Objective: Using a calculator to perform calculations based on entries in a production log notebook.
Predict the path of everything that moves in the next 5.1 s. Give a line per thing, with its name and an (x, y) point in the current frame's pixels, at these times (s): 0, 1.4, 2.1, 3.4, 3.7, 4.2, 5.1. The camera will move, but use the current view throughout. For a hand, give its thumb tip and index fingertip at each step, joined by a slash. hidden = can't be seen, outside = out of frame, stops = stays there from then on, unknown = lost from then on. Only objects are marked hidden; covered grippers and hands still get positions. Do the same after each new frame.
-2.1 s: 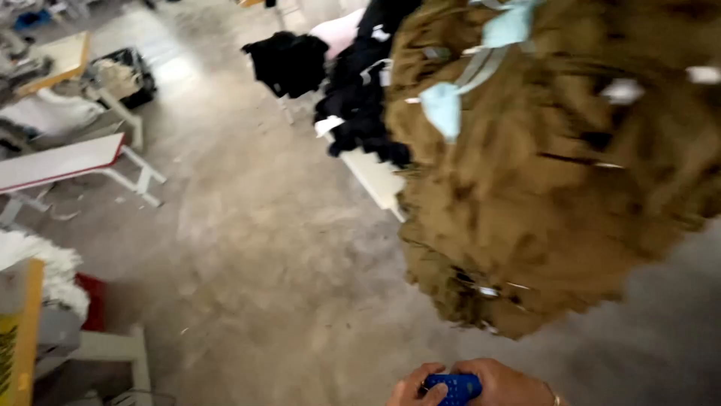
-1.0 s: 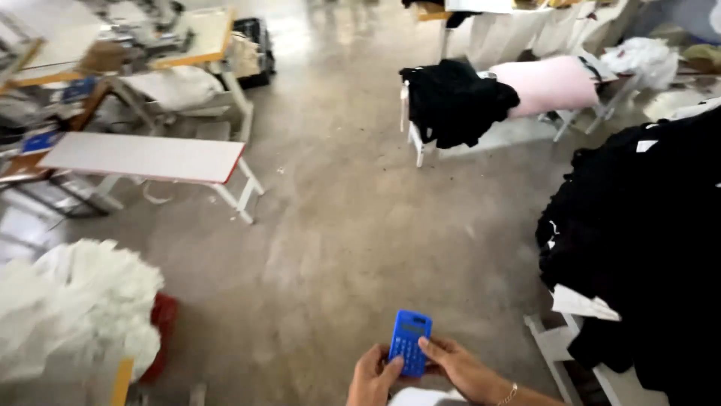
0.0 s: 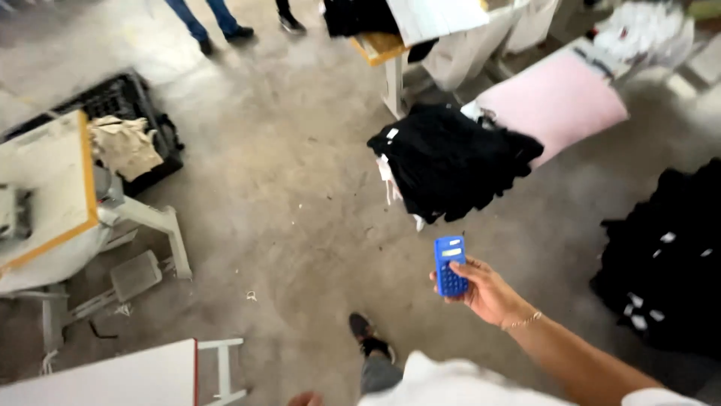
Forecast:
blue pocket calculator: (451, 266) (472, 180) (474, 172) (444, 142) (454, 151) (456, 158) (448, 147)
spiral-bound production log notebook: (437, 16) (437, 16) (353, 54) (395, 67) (407, 87) (403, 107) (444, 80)
left hand: (322, 387)/(318, 384) (337, 239)/(341, 242) (372, 176)/(370, 189) (374, 166)/(380, 175) (388, 171)/(394, 179) (386, 178)/(393, 185) (375, 178)/(375, 181)
right hand: (458, 266)/(444, 262) (475, 177)/(466, 181) (475, 169)/(468, 174) (448, 143)/(443, 146) (456, 151)/(449, 155) (457, 156)/(448, 162) (450, 147)/(439, 151)

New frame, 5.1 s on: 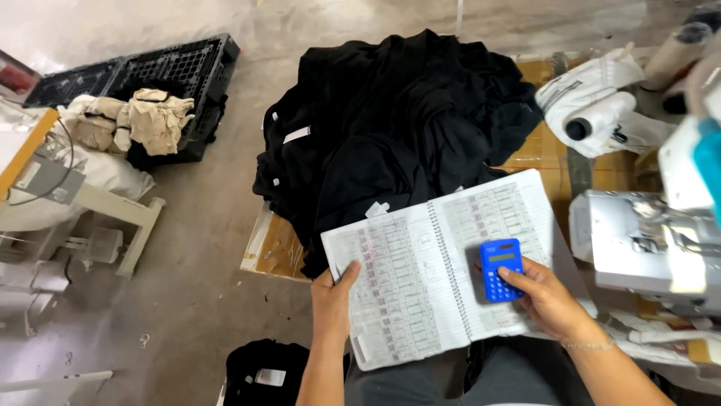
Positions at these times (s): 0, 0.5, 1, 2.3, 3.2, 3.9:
blue pocket calculator: (501, 270) (512, 284) (509, 281) (496, 269) (488, 268) (518, 273)
spiral-bound production log notebook: (448, 271) (440, 258) (437, 248) (430, 242) stops
left hand: (353, 267)/(357, 266) (356, 282)/(362, 287) (356, 280)/(360, 280) (350, 272)/(355, 275) (352, 279)/(317, 251) (363, 329)/(340, 305)
right hand: (503, 273)/(488, 265) (513, 286)/(496, 277) (511, 284)/(494, 276) (497, 274)/(484, 265) (487, 293)/(480, 263) (516, 296)/(507, 270)

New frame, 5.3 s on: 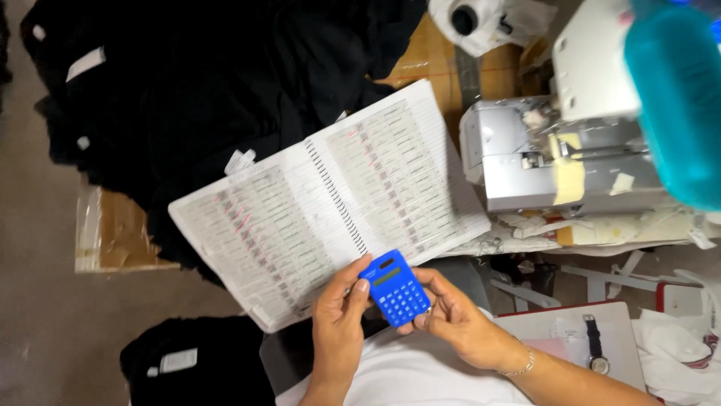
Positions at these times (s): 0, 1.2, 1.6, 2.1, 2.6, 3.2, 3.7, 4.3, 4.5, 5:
blue pocket calculator: (394, 289) (392, 284) (393, 275) (387, 271) (381, 267) (382, 268) (383, 269) (392, 271) (390, 270) (382, 272)
left hand: (366, 286)/(373, 261) (378, 304)/(364, 254) (379, 314)/(359, 243) (381, 319)/(346, 235) (376, 311)/(341, 231) (374, 307)/(343, 233) (374, 308)/(343, 233) (381, 310)/(352, 236) (377, 309)/(352, 234) (369, 301)/(345, 234)
right hand: (418, 322)/(402, 276) (416, 317)/(400, 269) (418, 307)/(407, 252) (408, 306)/(399, 246) (401, 306)/(392, 242) (402, 306)/(395, 244) (405, 305)/(396, 247) (416, 306)/(406, 247) (413, 304)/(405, 246) (402, 314)/(394, 250)

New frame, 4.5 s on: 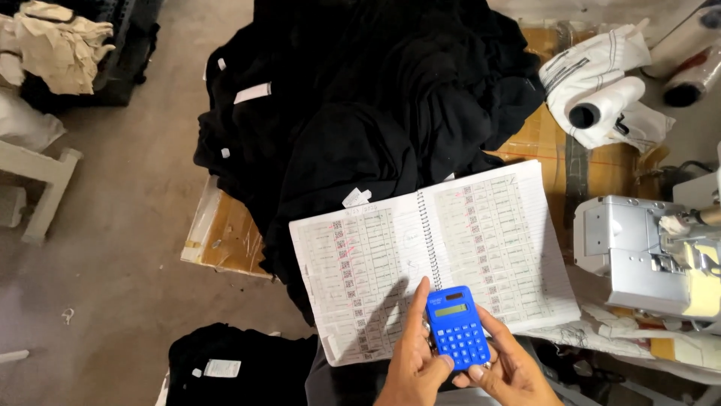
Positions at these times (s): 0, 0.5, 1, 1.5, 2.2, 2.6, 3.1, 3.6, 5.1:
left hand: (442, 364)/(430, 283) (435, 353)/(423, 280) (438, 345)/(427, 281) (446, 359)/(422, 282) (450, 359)/(426, 280) (445, 365)/(425, 276) (445, 372)/(421, 282) (432, 355)/(427, 282) (452, 362)/(416, 284)
right hand: (472, 370)/(472, 308) (463, 377)/(464, 309) (459, 377)/(460, 309) (459, 375)/(460, 309) (467, 371)/(469, 310) (467, 369)/(467, 308) (460, 378)/(462, 309) (462, 379)/(466, 312) (455, 380)/(456, 313)

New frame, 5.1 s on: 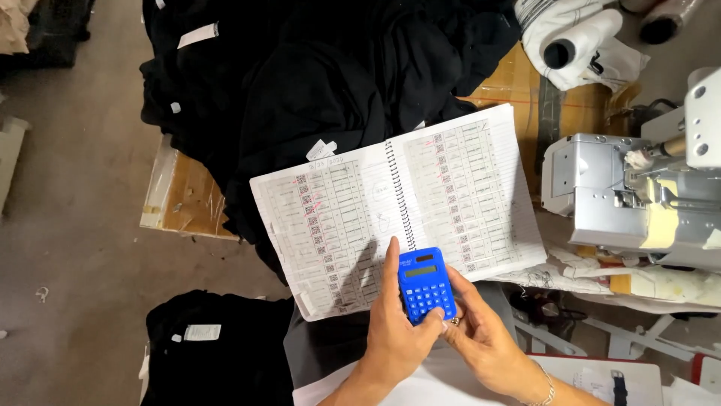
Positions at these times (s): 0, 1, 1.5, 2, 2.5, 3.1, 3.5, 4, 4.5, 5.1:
blue pocket calculator: (427, 285) (500, 305) (560, 321) (560, 307) (542, 302) (487, 289) (457, 268) (443, 267) (432, 290) (437, 292)
spiral-bound production log notebook: (401, 210) (401, 210) (401, 210) (401, 210) (424, 226) (423, 232) (403, 222) (417, 219) stops
left hand: (432, 315)/(393, 241) (455, 273)/(479, 244) (510, 278)/(519, 252) (507, 267)/(508, 261) (450, 270)/(439, 273) (337, 320)/(336, 314) (312, 317)/(318, 322) (301, 321)/(302, 319) (389, 308)/(367, 258) (430, 313)/(410, 255)
right hand: (436, 332)/(435, 267) (509, 352)/(522, 287) (561, 365)/(581, 307) (560, 352)/(583, 297) (545, 349)/(563, 294) (498, 332)/(509, 274) (470, 308)/(477, 252) (458, 304)/(461, 248) (443, 324)/(444, 267) (453, 314)/(450, 276)

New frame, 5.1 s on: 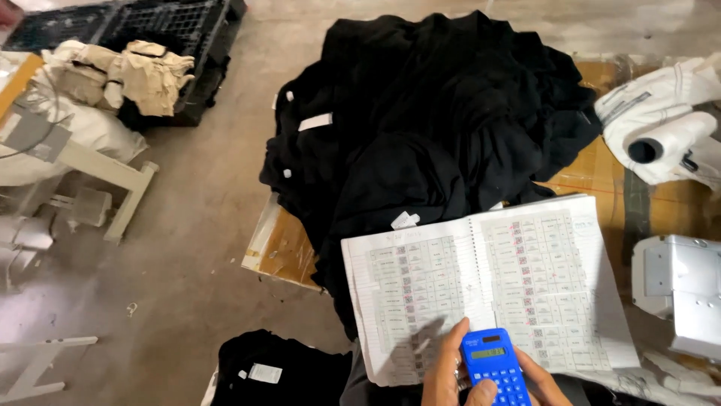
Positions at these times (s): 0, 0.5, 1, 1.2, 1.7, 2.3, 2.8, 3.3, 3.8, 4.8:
blue pocket calculator: (493, 369) (498, 375) (505, 386) (508, 386) (499, 379) (511, 372) (512, 369) (522, 362) (519, 359) (512, 360)
left hand: (488, 385)/(469, 324) (490, 404)/(468, 327) outside/(471, 337) outside/(473, 335) outside/(464, 333) (486, 398)/(485, 319) (478, 393)/(488, 319) (496, 388)/(508, 314) (494, 385)/(504, 310) (491, 387)/(495, 309)
right hand: (510, 398)/(508, 356) outside/(518, 357) outside/(522, 367) outside/(523, 370) outside/(522, 359) outside/(536, 352) outside/(537, 352) outside/(543, 347) outside/(542, 344) outside/(535, 346)

